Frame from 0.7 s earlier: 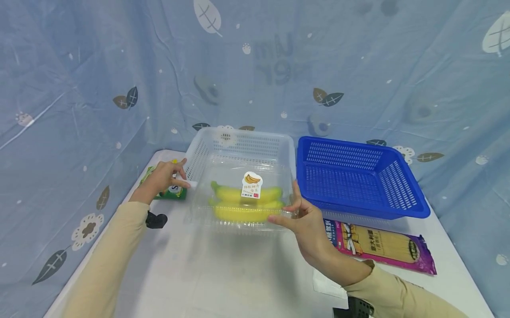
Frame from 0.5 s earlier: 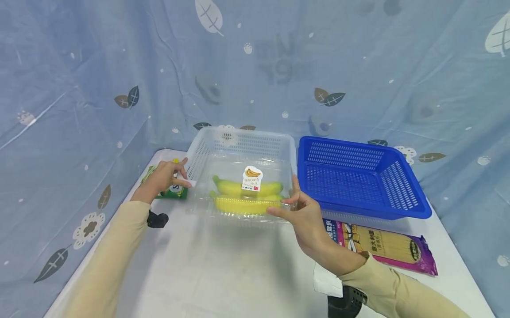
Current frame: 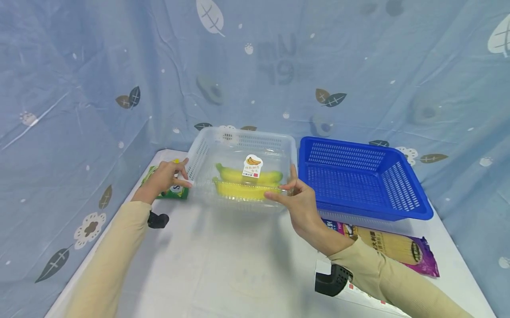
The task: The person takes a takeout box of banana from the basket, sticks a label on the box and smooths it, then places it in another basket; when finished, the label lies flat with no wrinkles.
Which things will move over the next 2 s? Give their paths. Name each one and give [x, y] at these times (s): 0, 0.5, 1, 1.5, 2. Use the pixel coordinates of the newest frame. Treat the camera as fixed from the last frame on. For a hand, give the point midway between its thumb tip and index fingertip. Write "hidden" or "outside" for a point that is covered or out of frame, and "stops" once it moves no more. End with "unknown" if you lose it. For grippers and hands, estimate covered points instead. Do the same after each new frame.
clear takeout box of bananas with label: [249, 175] [252, 164] [253, 156] [250, 155] [249, 160]
right hand: [273, 192] [274, 178] [274, 168] [270, 164] [265, 166]

